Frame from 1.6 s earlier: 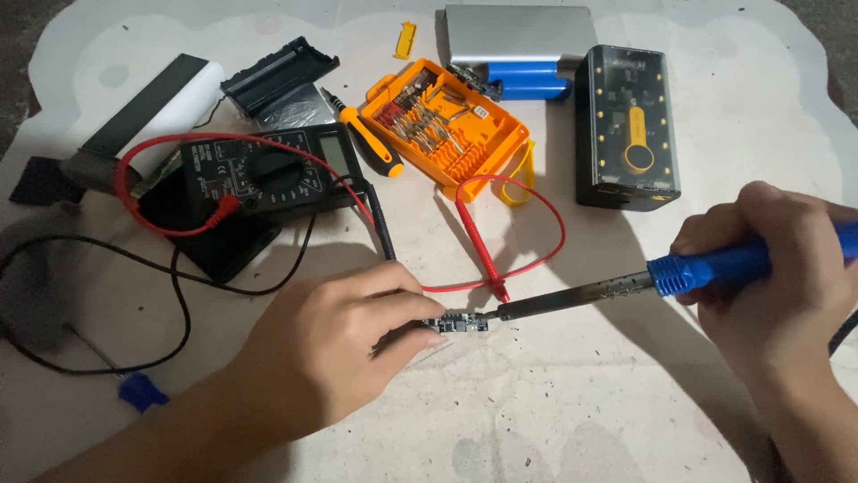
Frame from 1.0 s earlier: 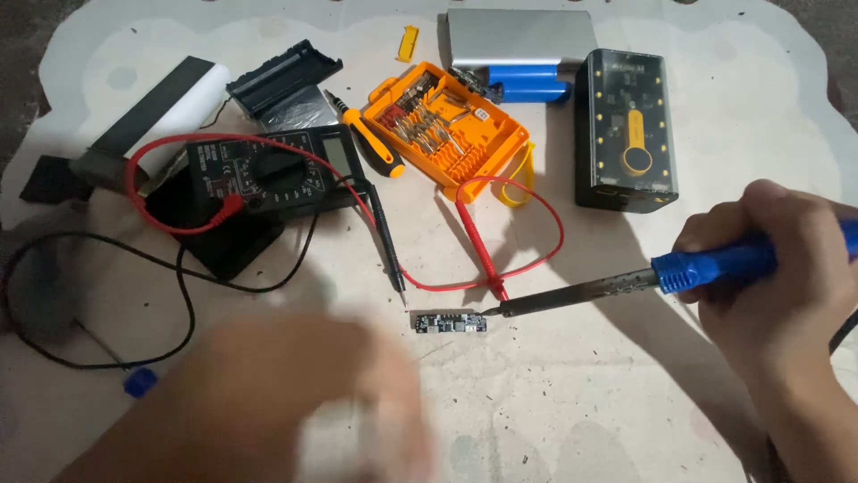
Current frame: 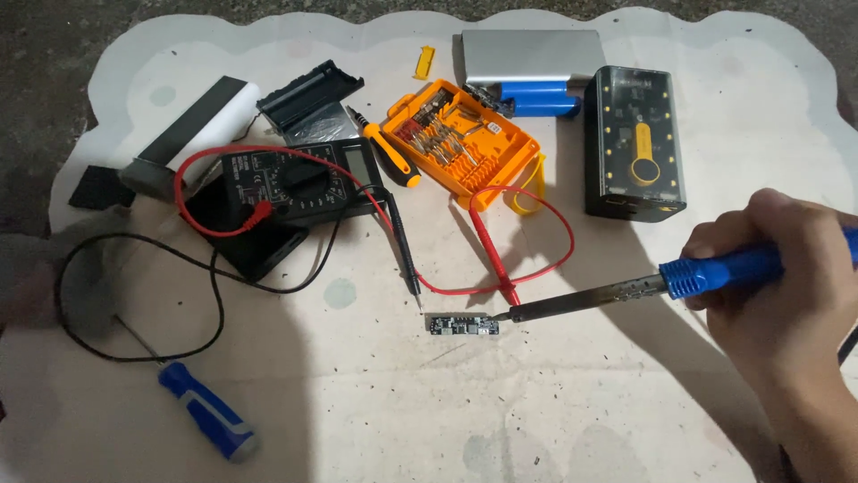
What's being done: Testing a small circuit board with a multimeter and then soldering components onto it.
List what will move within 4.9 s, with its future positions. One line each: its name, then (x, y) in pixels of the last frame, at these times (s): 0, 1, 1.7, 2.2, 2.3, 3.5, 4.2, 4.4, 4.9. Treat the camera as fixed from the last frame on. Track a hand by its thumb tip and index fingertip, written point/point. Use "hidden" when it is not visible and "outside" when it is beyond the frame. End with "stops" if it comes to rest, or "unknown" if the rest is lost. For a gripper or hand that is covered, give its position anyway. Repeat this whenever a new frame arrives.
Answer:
blue-handled soldering iron: (685, 278) (673, 285) stops
right hand: (762, 199)/(738, 261) (738, 214)/(724, 267) (747, 218)/(726, 271) (742, 215)/(725, 273) (740, 215)/(730, 274) (740, 217)/(706, 276) (732, 215)/(685, 264) (732, 212)/(696, 264) (735, 214)/(696, 268)

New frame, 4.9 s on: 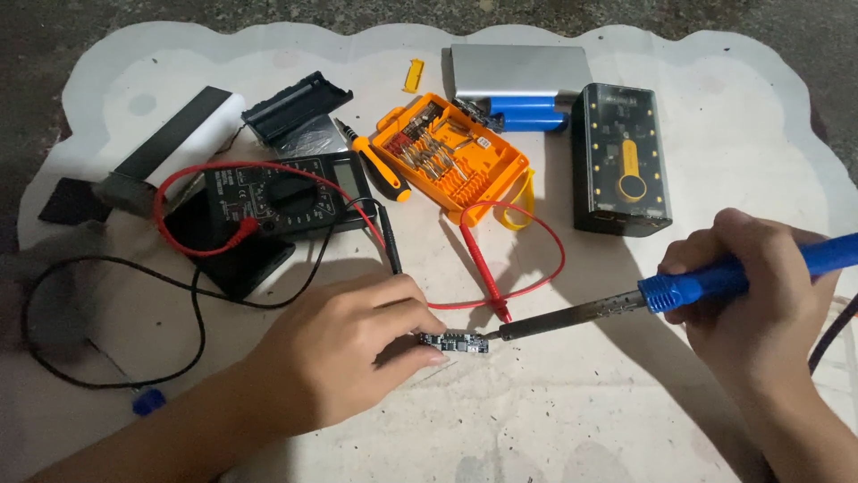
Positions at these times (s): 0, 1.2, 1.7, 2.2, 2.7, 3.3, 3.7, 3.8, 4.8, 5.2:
blue-handled soldering iron: (664, 293) (659, 295) (650, 296) (632, 303) (627, 306) stops
right hand: (725, 223)/(688, 275) (718, 223)/(684, 278) (710, 227)/(696, 291) (690, 248)/(651, 279) (680, 239)/(640, 282) (680, 252)/(642, 292) (686, 241)/(644, 282) (680, 241)/(643, 285) stops

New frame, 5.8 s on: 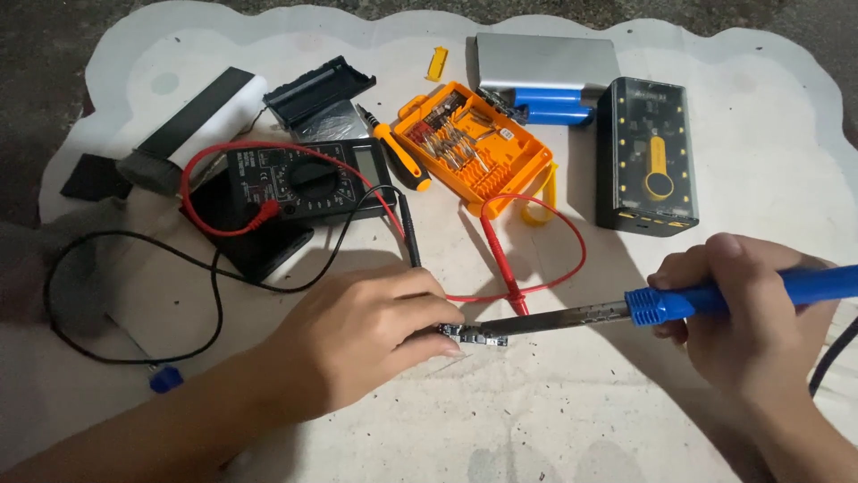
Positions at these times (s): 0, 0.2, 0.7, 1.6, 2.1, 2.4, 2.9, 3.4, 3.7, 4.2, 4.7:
small black circuit board: (473, 335) (473, 335) (473, 335) (474, 335) (458, 321) (457, 318) (448, 315) (453, 333) stops
blue-handled soldering iron: (650, 306) (651, 306) (649, 305) (653, 304) (687, 294) (687, 295) (695, 293) (666, 299) (669, 297) (664, 298) (662, 296)
left hand: (456, 349)/(460, 326) (458, 349)/(460, 326) (458, 350)/(459, 325) (457, 345)/(461, 324) (445, 309)/(475, 303) (440, 305)/(487, 293) (463, 334)/(494, 298) (461, 348)/(475, 320) (460, 343)/(473, 323) stops
right hand: (704, 242)/(664, 286) (705, 243)/(666, 287) (706, 239)/(661, 283) (712, 238)/(670, 284) (766, 225)/(733, 285) (768, 230)/(741, 292) (782, 226)/(771, 285) (733, 231)/(695, 282) (734, 232)/(706, 289) (727, 231)/(698, 284) (723, 234)/(691, 287)

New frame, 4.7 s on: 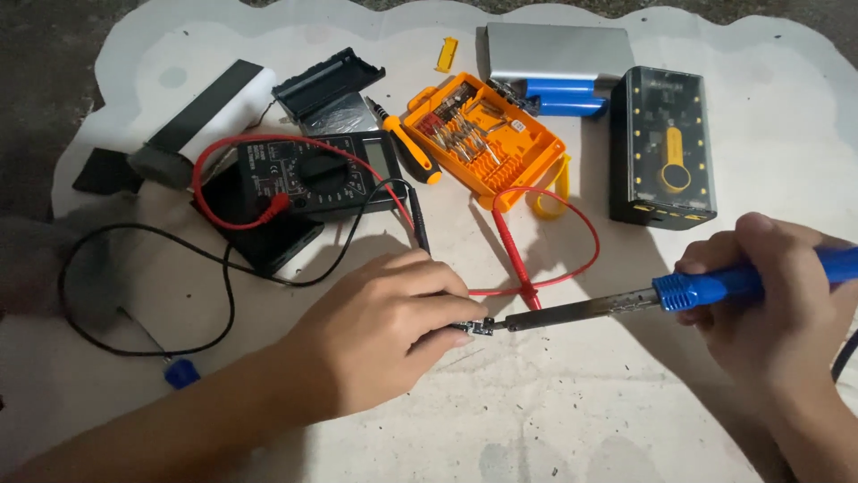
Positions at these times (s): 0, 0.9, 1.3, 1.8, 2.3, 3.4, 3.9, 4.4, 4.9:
left hand: (470, 336)/(483, 316) (470, 338)/(485, 312) (464, 342)/(485, 300) (463, 338)/(486, 299) (466, 341)/(484, 301) stops
right hand: (741, 228)/(707, 282) (740, 225)/(710, 281) (741, 224)/(725, 288) (741, 225)/(734, 291) (742, 232)/(697, 280) (744, 229)/(706, 282) (745, 229)/(706, 283) (740, 229)/(712, 287) (741, 232)/(712, 286)

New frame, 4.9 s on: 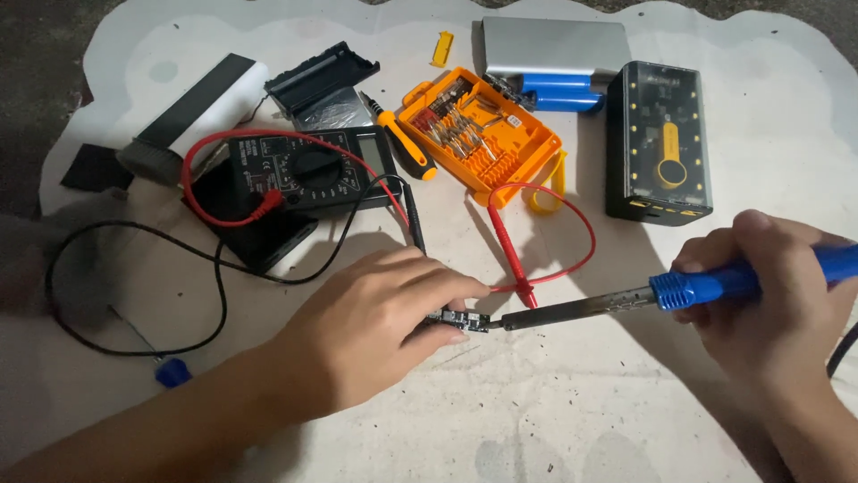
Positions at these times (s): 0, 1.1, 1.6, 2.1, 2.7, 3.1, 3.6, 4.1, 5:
small black circuit board: (456, 319) (459, 316) (453, 305) (465, 300) (462, 305) (461, 306) (463, 306) (465, 306) (471, 300)
left hand: (460, 337)/(477, 301) (457, 332)/(483, 288) (456, 316)/(484, 302) (464, 316)/(492, 276) (466, 307)/(483, 283) (467, 308)/(485, 282) (467, 306)/(485, 279) (467, 307)/(485, 277) (473, 317)/(484, 287)
right hand: (738, 227)/(710, 281) (746, 232)/(707, 285) (752, 235)/(727, 274) (768, 226)/(730, 283) (746, 233)/(691, 269) (739, 231)/(686, 266) stops

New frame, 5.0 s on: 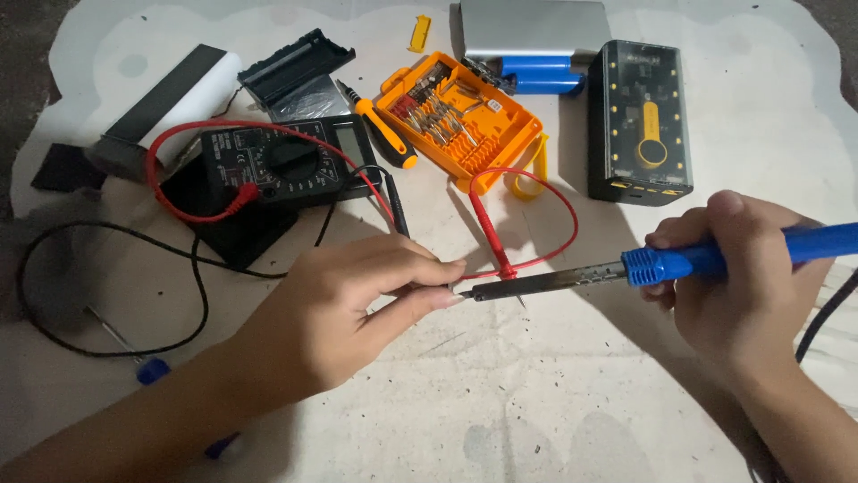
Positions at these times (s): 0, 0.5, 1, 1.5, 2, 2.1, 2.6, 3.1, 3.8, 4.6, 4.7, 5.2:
blue-handled soldering iron: (648, 266) (648, 266) (649, 267) (648, 266) (662, 264) (671, 265) (681, 260) (682, 262) (671, 263) stops
left hand: (450, 305)/(461, 274) (452, 307)/(463, 279) (453, 307)/(466, 279) (451, 309)/(467, 273) (439, 303)/(452, 265) (439, 302)/(451, 266) (441, 300)/(447, 256) (440, 297)/(448, 260) (442, 302)/(462, 266) stops
right hand: (715, 205)/(666, 241) (714, 207)/(665, 243) (714, 204)/(671, 252) (715, 206)/(668, 243) (740, 202)/(700, 252) (754, 203)/(727, 261) (772, 193)/(741, 254) (771, 195)/(747, 256) (747, 198)/(730, 260) (747, 196)/(728, 259) (746, 196)/(729, 257) (745, 198)/(739, 262)

